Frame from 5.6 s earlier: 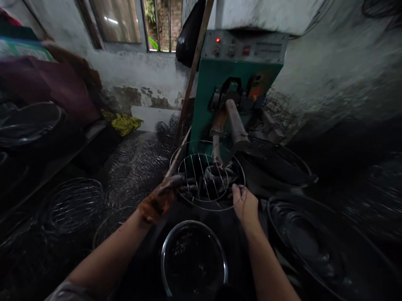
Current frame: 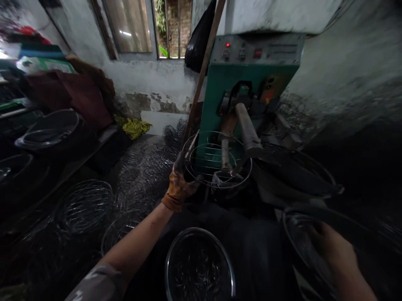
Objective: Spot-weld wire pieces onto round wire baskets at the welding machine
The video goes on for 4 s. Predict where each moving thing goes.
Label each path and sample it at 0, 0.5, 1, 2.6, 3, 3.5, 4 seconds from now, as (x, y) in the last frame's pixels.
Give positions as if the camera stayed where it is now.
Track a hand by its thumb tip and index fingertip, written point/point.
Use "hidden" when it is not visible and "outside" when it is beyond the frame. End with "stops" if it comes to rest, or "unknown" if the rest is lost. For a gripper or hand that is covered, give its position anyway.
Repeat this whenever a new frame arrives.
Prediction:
round wire basket: (218, 160) (217, 158) (217, 159) (213, 157) (217, 171) (197, 190) (213, 204)
thin wire ring: hidden hidden hidden (275, 224) (239, 208) (220, 217) (216, 219)
left hand: (202, 180)/(189, 158) (202, 177)/(192, 155) (187, 198)/(175, 177) (199, 175)/(189, 153) (201, 180)/(186, 154) (182, 187)/(167, 161) (201, 199)/(192, 186)

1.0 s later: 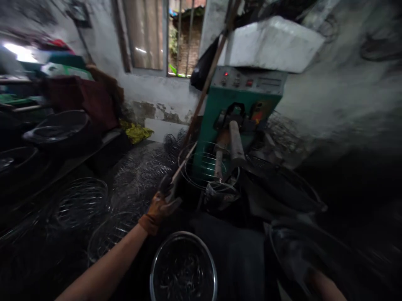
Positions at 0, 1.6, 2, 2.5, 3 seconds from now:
round wire basket: (208, 166) (205, 164) (206, 174) (187, 190) (203, 207)
thin wire ring: hidden (254, 227) (225, 210) (207, 219) (203, 221)
left hand: (178, 199)/(170, 179) (191, 179)/(184, 158) (191, 181)/(181, 158) (174, 186)/(163, 163) (191, 202)/(184, 189)

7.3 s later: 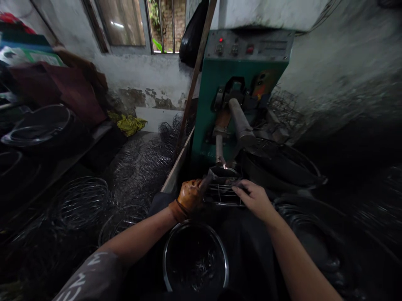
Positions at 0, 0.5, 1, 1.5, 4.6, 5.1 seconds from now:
round wire basket: (222, 191) (222, 185) (222, 183) (224, 179) (215, 179) (213, 175)
left hand: (216, 205)/(211, 179) (214, 193)/(212, 172) (211, 188)/(211, 178) (212, 183)/(211, 175) unknown
right hand: (232, 187)/(233, 192) (234, 180)/(234, 185) (234, 178)/(232, 181) (237, 174)/(237, 178) (233, 174)/(232, 176) (232, 169)/(231, 171)

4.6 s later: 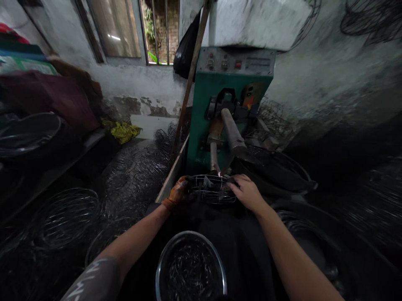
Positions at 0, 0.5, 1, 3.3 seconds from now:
right hand: (228, 182)/(226, 184) (226, 177)/(226, 179) (240, 182)/(238, 178) (226, 179)/(225, 183)

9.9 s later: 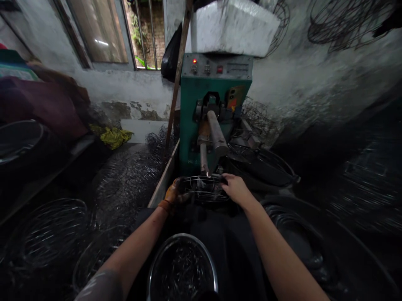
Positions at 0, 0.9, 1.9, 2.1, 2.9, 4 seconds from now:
right hand: (221, 183)/(217, 180) (225, 179)/(223, 172) (219, 181)/(215, 178) (218, 179)/(215, 177) (236, 182)/(234, 175) (226, 188)/(221, 186)

